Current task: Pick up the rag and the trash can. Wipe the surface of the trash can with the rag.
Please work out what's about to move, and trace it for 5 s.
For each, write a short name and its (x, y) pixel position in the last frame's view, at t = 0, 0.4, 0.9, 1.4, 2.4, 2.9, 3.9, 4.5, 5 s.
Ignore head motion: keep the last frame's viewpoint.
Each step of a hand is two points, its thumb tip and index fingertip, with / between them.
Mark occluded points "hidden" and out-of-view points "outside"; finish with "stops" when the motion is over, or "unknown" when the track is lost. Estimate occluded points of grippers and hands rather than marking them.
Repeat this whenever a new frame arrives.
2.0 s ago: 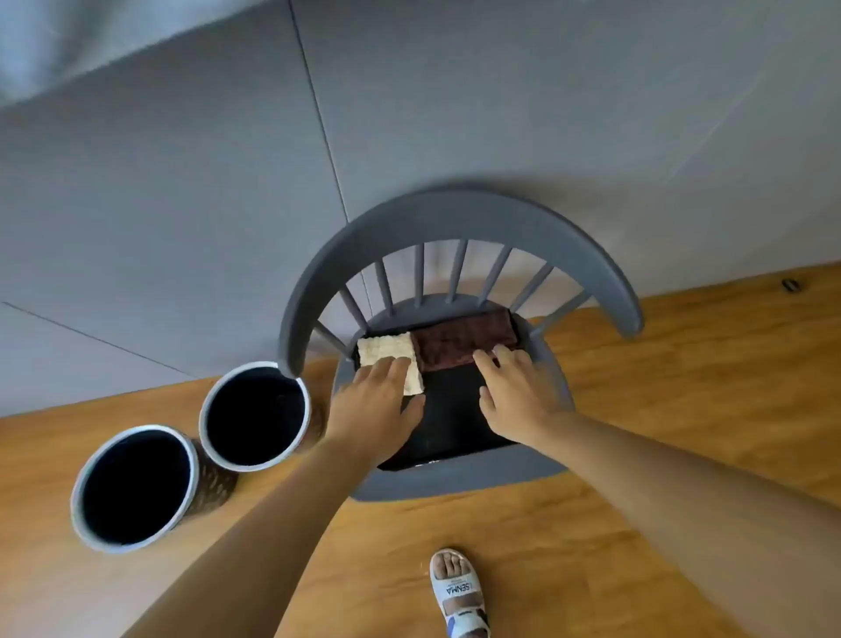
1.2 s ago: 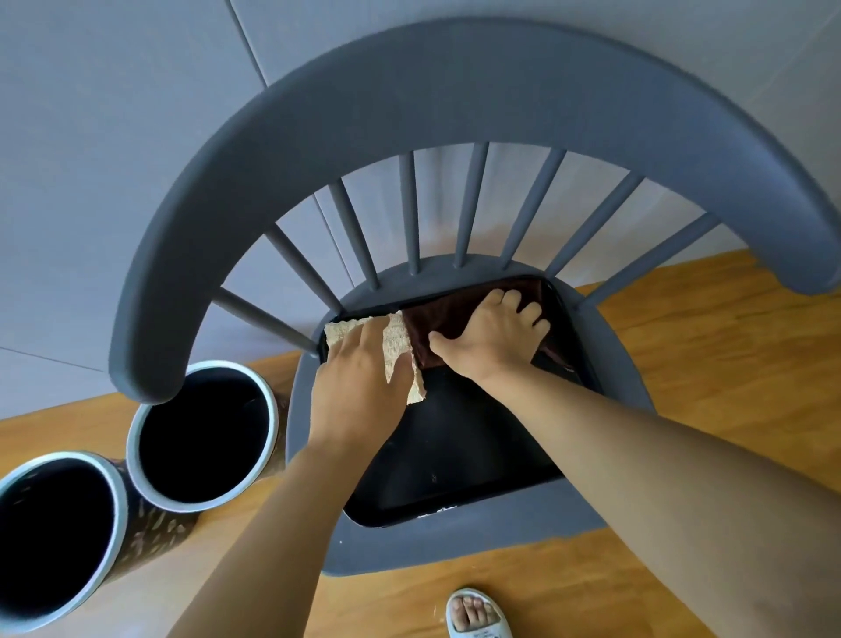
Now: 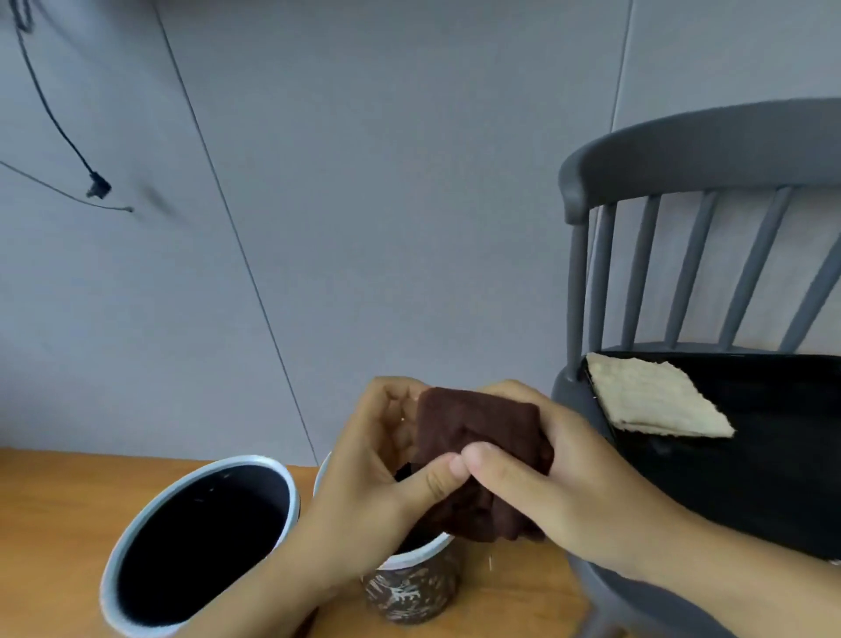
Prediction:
dark brown rag: (481, 454) (510, 489) (538, 474) outside hidden hidden hidden hidden hidden
black trash can with deer print: (405, 566) (405, 566) (404, 521) (373, 591) outside outside outside outside outside
left hand: (469, 456)/(433, 408) (431, 534)/(425, 483) (411, 552)/(400, 564) (373, 516)/(356, 549) unknown
right hand: (462, 452)/(455, 423) (492, 491)/(490, 456) (523, 475)/(515, 435) (763, 521)/(775, 434) unknown

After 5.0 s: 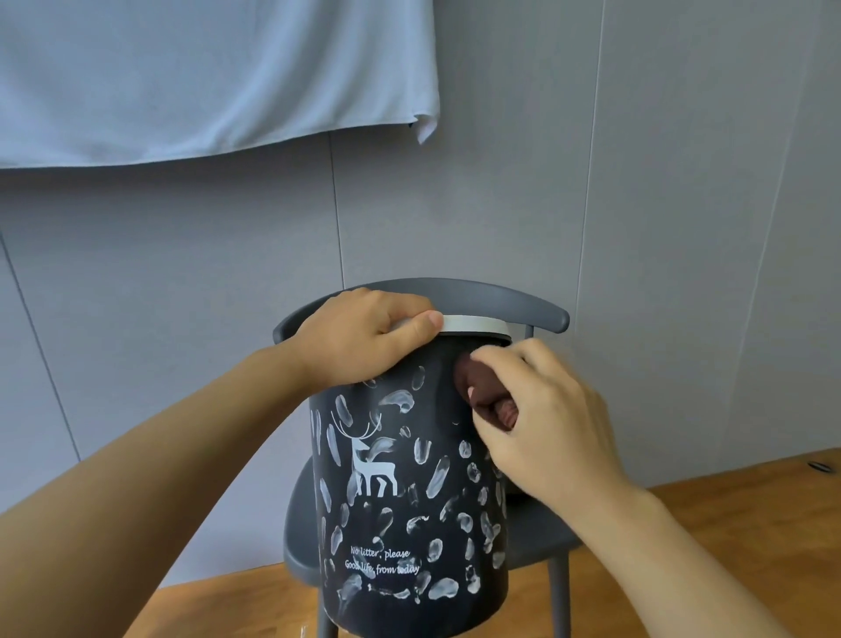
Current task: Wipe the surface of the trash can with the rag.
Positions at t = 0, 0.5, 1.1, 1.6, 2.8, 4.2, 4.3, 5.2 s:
dark brown rag: (485, 389) (470, 464) (460, 426) (460, 472) (456, 457) (452, 498) (448, 494) (462, 508)
black trash can with deer print: (410, 474) (407, 471) (397, 462) (401, 459) (405, 456) (402, 454) (401, 453) (396, 449)
left hand: (435, 313)/(417, 343) (445, 313)/(408, 330) (414, 307)/(387, 324) (422, 304)/(401, 319) (438, 303)/(421, 312) (428, 301)/(403, 318) (427, 300)/(401, 316) (426, 298)/(398, 312)
right hand: (472, 416)/(474, 369) (457, 497)/(447, 439) (446, 454)/(444, 407) (442, 500)/(435, 452) (447, 490)/(436, 447) (443, 511)/(423, 471) (439, 509)/(424, 470) (439, 527)/(425, 485)

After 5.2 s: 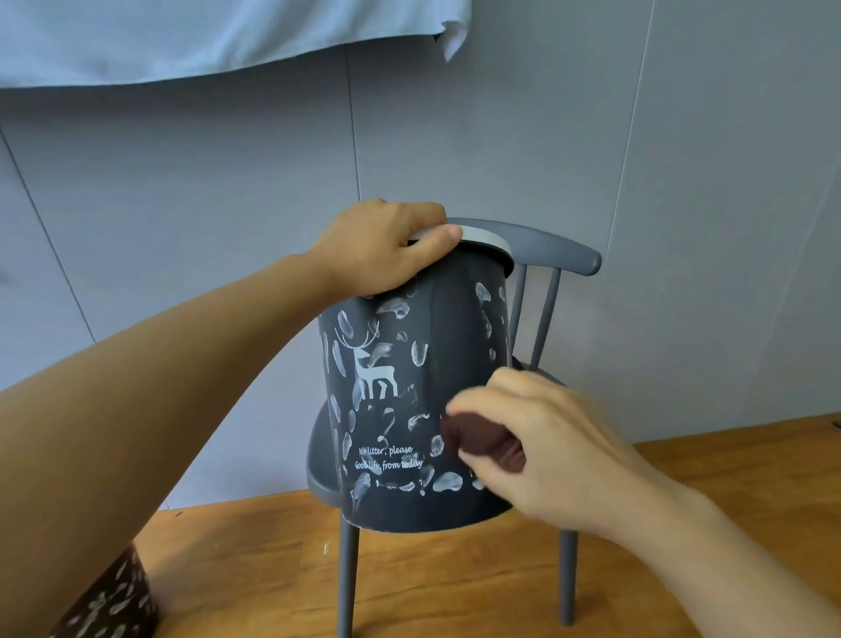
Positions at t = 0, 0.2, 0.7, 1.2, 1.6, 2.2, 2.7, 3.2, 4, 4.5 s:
dark brown rag: (484, 438) (495, 432) (521, 408) (514, 437) (505, 475) (517, 495) (533, 469) (510, 487) (508, 444) (499, 442)
left hand: (452, 224)/(421, 242) (455, 227)/(438, 237) (460, 224)/(438, 238) (454, 224)/(436, 238) (458, 223)/(440, 239) (452, 223)/(435, 235) (470, 225)/(452, 234) (469, 225)/(450, 234) (475, 228)/(451, 235) (480, 228)/(455, 236)
right hand: (460, 456)/(446, 416) (476, 449)/(463, 417) (499, 427)/(494, 388) (493, 451)/(483, 423) (486, 495)/(476, 471) (498, 513)/(488, 486) (508, 484)/(505, 459) (492, 503)/(486, 477) (486, 456)/(486, 428) (478, 454)/(477, 424)

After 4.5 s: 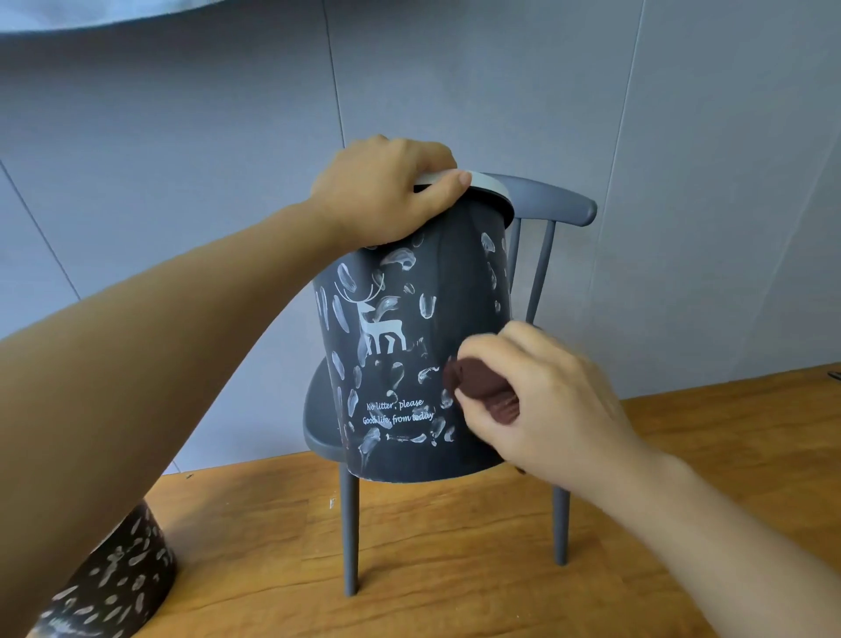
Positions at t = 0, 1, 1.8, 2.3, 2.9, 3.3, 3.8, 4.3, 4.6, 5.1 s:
dark brown rag: (484, 387) (475, 466) (473, 428) (545, 363) (453, 477) (507, 431) (531, 428) (535, 336) (549, 320) (522, 266)
black trash can with deer print: (415, 330) (418, 329) (420, 328) (417, 326) (414, 324) (409, 324) (396, 326) (405, 351) (416, 348) (428, 344)
left hand: (462, 167)/(438, 180) (465, 169)/(444, 179) (471, 168)/(446, 181) (461, 167)/(439, 182) (448, 165)/(435, 180) (436, 161)/(427, 181) (402, 171)/(406, 189) (454, 178)/(419, 195) (473, 179)/(424, 190) (473, 170)/(425, 193)
right hand: (463, 398)/(462, 369) (462, 483)/(452, 458) (455, 445)/(448, 414) (516, 361)/(521, 338) (440, 510)/(438, 470) (483, 439)/(477, 411) (504, 430)/(500, 404) (504, 322)/(517, 293) (518, 307)/(539, 281) (497, 271)/(504, 240)

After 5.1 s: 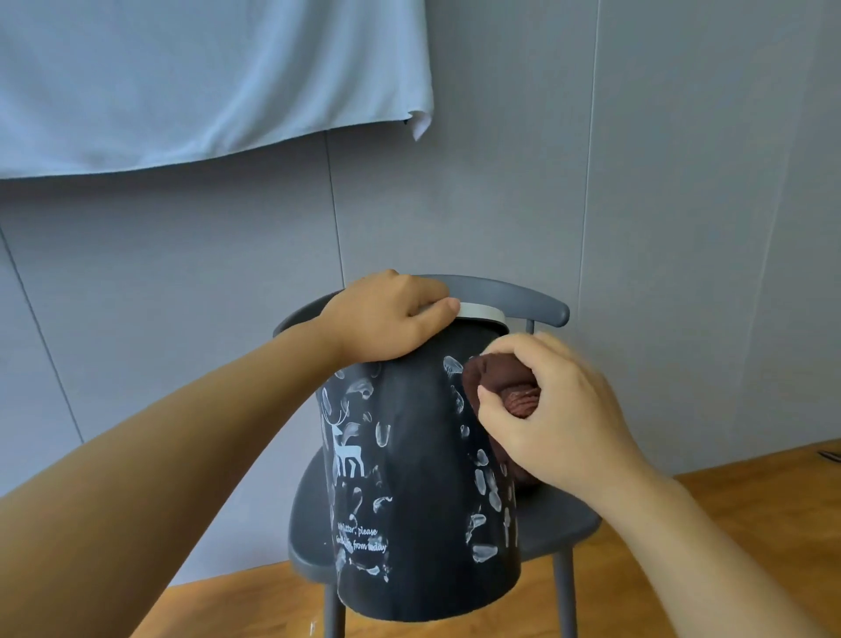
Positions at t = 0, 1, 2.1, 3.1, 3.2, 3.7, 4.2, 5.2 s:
dark brown rag: (502, 389) (463, 391) (467, 377) (471, 430) (474, 415) (475, 383) (491, 419) (485, 450)
black trash can with deer print: (419, 460) (410, 463) (414, 457) (401, 457) (402, 458) (414, 464) (407, 457) (407, 453)
left hand: (455, 300)/(414, 317) (438, 297)/(401, 319) (448, 296)/(406, 321) (424, 297)/(382, 319) (425, 299)/(386, 321) (449, 302)/(412, 327) (425, 295)/(391, 323) (425, 293)/(395, 319)
right hand: (480, 394)/(484, 365) (442, 401)/(441, 369) (451, 383)/(446, 358) (450, 441)/(445, 414) (455, 424)/(451, 396) (455, 388)/(453, 362) (467, 426)/(464, 389) (454, 474)/(464, 416)

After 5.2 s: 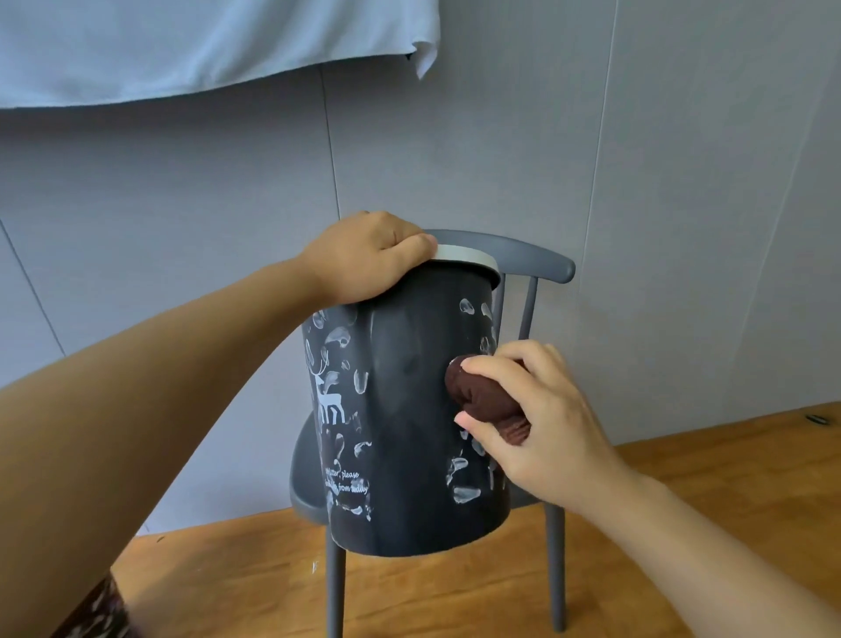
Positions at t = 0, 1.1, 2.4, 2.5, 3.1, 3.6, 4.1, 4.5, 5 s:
dark brown rag: (488, 397) (488, 421) (504, 412) (505, 395) (486, 456) (491, 534) (501, 613) (472, 539) (557, 424)
black trash can with deer print: (409, 401) (409, 395) (406, 392) (408, 392) (408, 392) (406, 385) (405, 383) (410, 384) (408, 401)
left hand: (429, 237)/(397, 264) (427, 235)/(392, 266) (424, 234)/(377, 255) (428, 234)/(380, 254) (429, 235)/(381, 254) (422, 235)/(375, 252) (421, 234)/(373, 253) (427, 238)/(378, 255) (421, 241)/(387, 267)
right hand: (456, 420)/(467, 365) (474, 449)/(472, 393) (473, 411)/(487, 374) (468, 394)/(504, 350) (466, 459)/(459, 438) (472, 547)/(459, 530) (495, 637)/(486, 626) (456, 562)/(443, 529) (529, 423)/(528, 382)

